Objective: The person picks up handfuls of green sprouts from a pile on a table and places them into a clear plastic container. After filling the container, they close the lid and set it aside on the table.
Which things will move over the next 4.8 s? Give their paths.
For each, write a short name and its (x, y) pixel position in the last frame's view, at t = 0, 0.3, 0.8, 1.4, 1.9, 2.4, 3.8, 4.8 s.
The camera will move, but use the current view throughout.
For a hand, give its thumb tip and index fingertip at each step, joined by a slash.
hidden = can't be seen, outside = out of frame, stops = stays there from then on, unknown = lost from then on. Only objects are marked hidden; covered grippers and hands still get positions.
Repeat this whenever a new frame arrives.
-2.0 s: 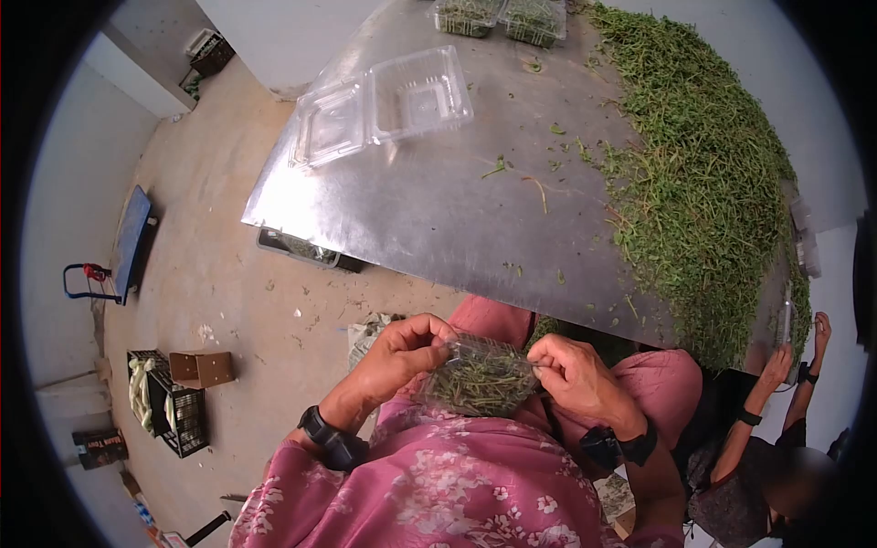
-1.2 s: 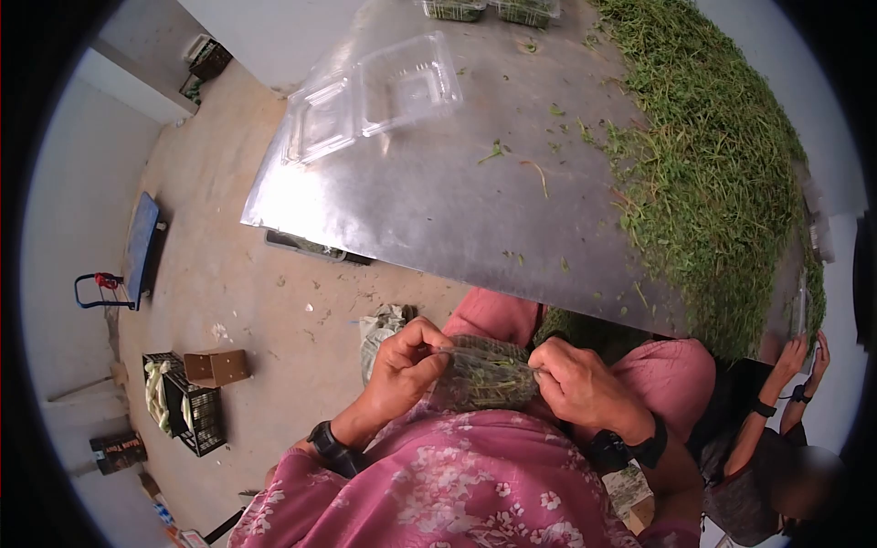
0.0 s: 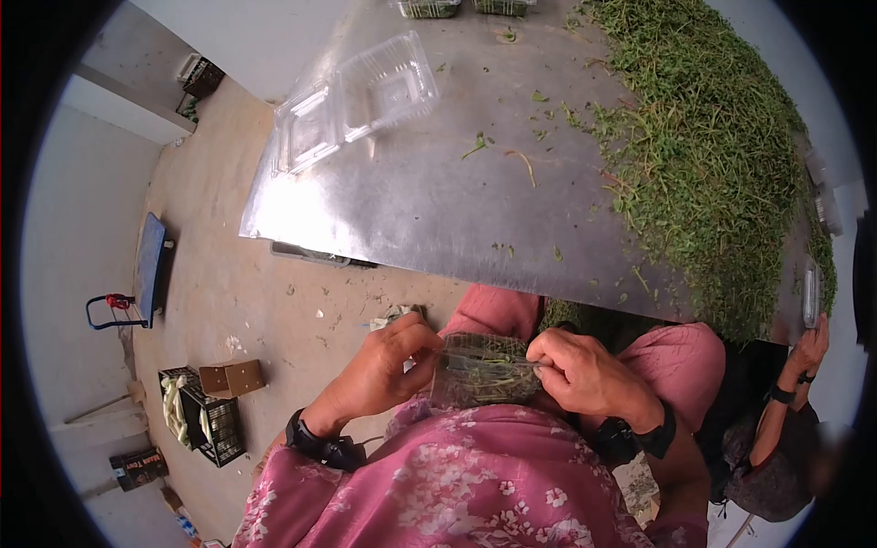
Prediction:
closed clear clamshell of sprouts: (485, 370) (487, 368) (488, 366) (484, 343) (525, 159) (528, 160) (529, 173) (550, 159)
left hand: (427, 359)/(438, 346) (432, 354)/(439, 343) (438, 352)/(439, 339) (410, 385)/(408, 304) (428, 231)/(401, 172) (515, 219)/(473, 160) (432, 362)/(435, 363) (409, 374)/(409, 375)
right hand: (544, 369)/(540, 355) (543, 365)/(539, 353) (545, 351)/(547, 344) (564, 330)/(564, 320) (597, 186)/(591, 186) (597, 191)/(591, 192) (593, 220)/(587, 225) (609, 210)/(608, 208)

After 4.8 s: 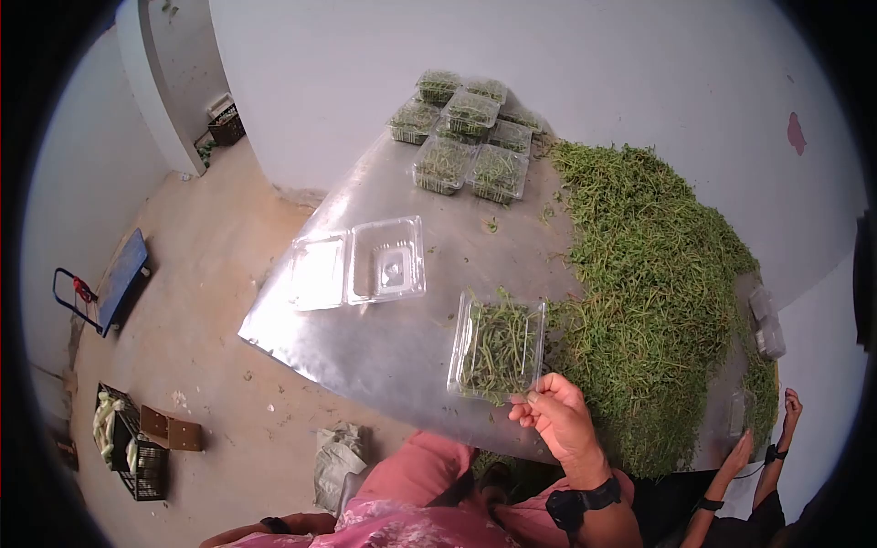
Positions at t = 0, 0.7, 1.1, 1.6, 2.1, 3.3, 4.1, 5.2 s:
closed clear clamshell of sprouts: (499, 348) (499, 234) (475, 182) (452, 140) stops
open clear plastic clamshell: (359, 264) (359, 264) (359, 264) (359, 264) (358, 267) (426, 338) (453, 340) (445, 343)
open clear plastic clamshell: (358, 267) (358, 267) (358, 267) (358, 267) (353, 271) (423, 341) (430, 351) (431, 343)
left hand: (356, 484)/(354, 486) (353, 476)/(353, 477) (345, 476)/(345, 478) (340, 494)/(339, 496) (344, 463)/(349, 457) (458, 397)/(451, 383) (461, 401)/(453, 391) (413, 374)/(421, 367)
right hand: (532, 394)/(532, 392) (522, 268)/(523, 268) (493, 210)/(491, 211) (454, 226)/(449, 228) (403, 309)/(399, 293) (495, 392)/(508, 348) (488, 402)/(494, 364) (478, 405)/(486, 373)

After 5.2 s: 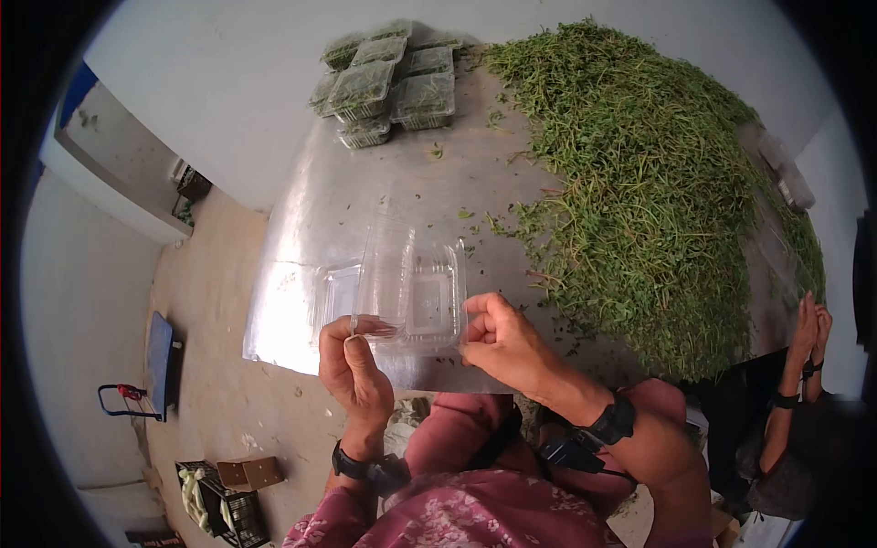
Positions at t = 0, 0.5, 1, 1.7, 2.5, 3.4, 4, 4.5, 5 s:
open clear plastic clamshell: (414, 290) (448, 308) (442, 302) (428, 298) (424, 250) (481, 281) (459, 301) stops
open clear plastic clamshell: (384, 297) (387, 306) (381, 306) (354, 315) (344, 280) (333, 235) stops
left hand: (350, 338)/(370, 327) (462, 381)/(457, 369) (464, 375)/(452, 365) (461, 369)/(445, 361) (397, 330)/(378, 304) (468, 352)/(418, 281) (442, 336)/(401, 294) (444, 334)/(405, 294) (435, 335)/(401, 298)
right hand: (466, 348)/(467, 309) (453, 343)/(452, 323) (508, 266)/(518, 251) (493, 308)/(509, 253) (519, 276)/(529, 227) (535, 293)/(538, 249) (598, 255)/(614, 231) (650, 275)/(658, 253) (661, 265)/(677, 243)

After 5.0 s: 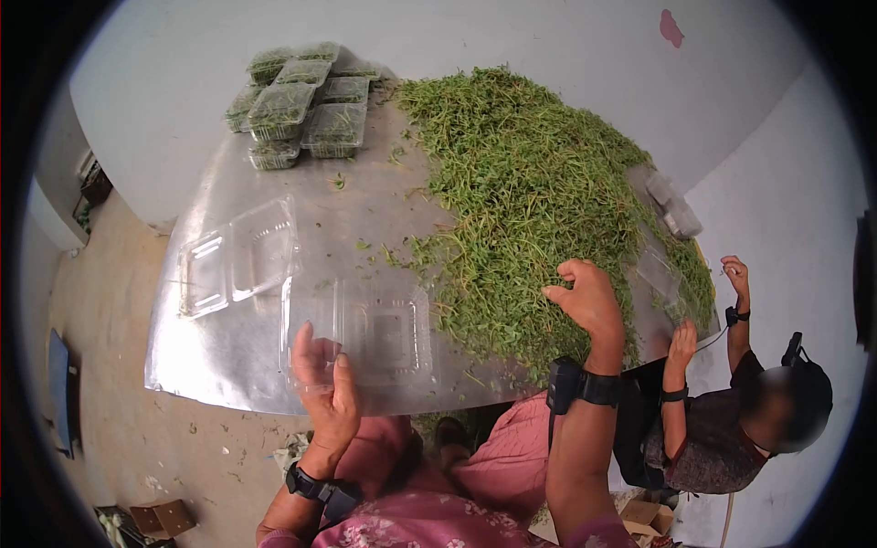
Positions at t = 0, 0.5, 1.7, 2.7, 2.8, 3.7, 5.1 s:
large handful of green sprouts: hidden (546, 280) (398, 315) (384, 338) (384, 338) (383, 339) (394, 338)
left hand: (342, 359)/(307, 324) (340, 358)/(306, 324) (355, 354)/(313, 318) (356, 361)/(317, 322) (356, 361)/(318, 323) (362, 362)/(325, 324) (359, 358)/(326, 322)
right hand: (547, 291)/(562, 271) (543, 288)/(556, 274) (417, 319)/(426, 294) (390, 327)/(390, 317) (394, 328)/(393, 314) (388, 336)/(380, 329) (437, 304)/(428, 295)

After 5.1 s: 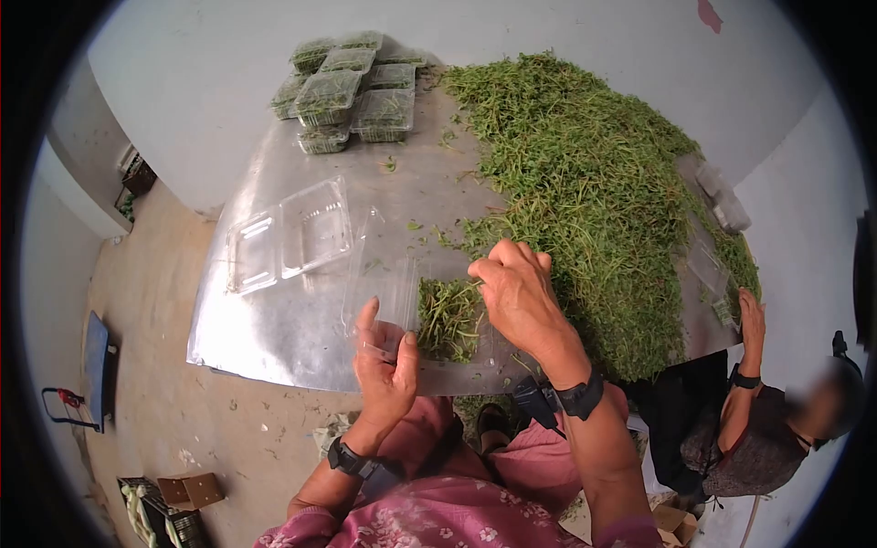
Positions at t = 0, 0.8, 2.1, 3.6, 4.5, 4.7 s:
small handful of green sprouts: hidden hidden hidden (564, 251) (445, 297) (442, 301)
right hand: (487, 285)/(479, 275) (488, 311)/(497, 294) (609, 274)/(629, 291) (560, 249)/(565, 254) (460, 297)/(455, 272) (463, 289)/(468, 263)

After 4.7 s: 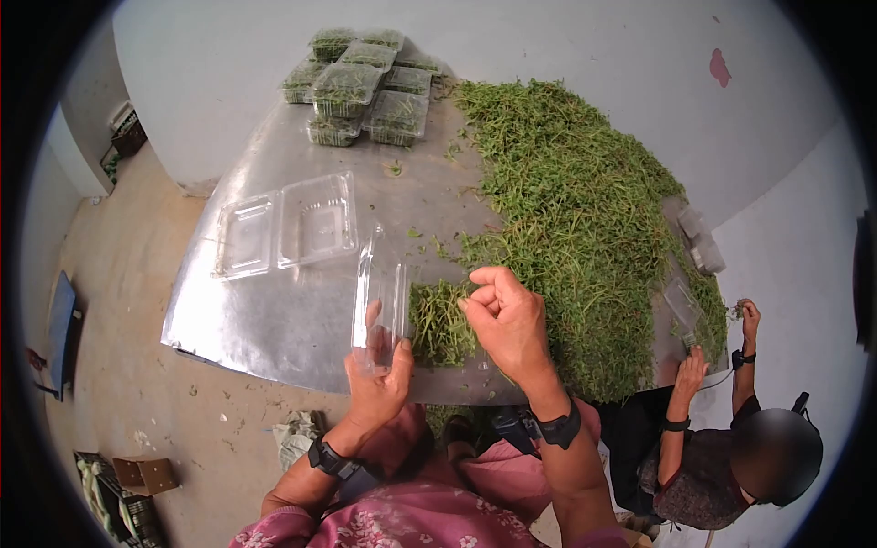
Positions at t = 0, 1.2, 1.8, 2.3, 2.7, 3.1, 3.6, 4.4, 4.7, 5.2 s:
small handful of green sprouts: hidden hidden hidden hidden (559, 269) (575, 256) (570, 259) (588, 237) (516, 264) (449, 301)
right hand: (467, 302)/(475, 278) (522, 241)/(558, 225) (561, 251)/(575, 232) (548, 279)/(573, 295) (547, 274)/(568, 278) (564, 257)/(583, 269) (561, 260)/(573, 262) (583, 233)/(580, 234) (526, 248)/(525, 248) (457, 314)/(472, 299)

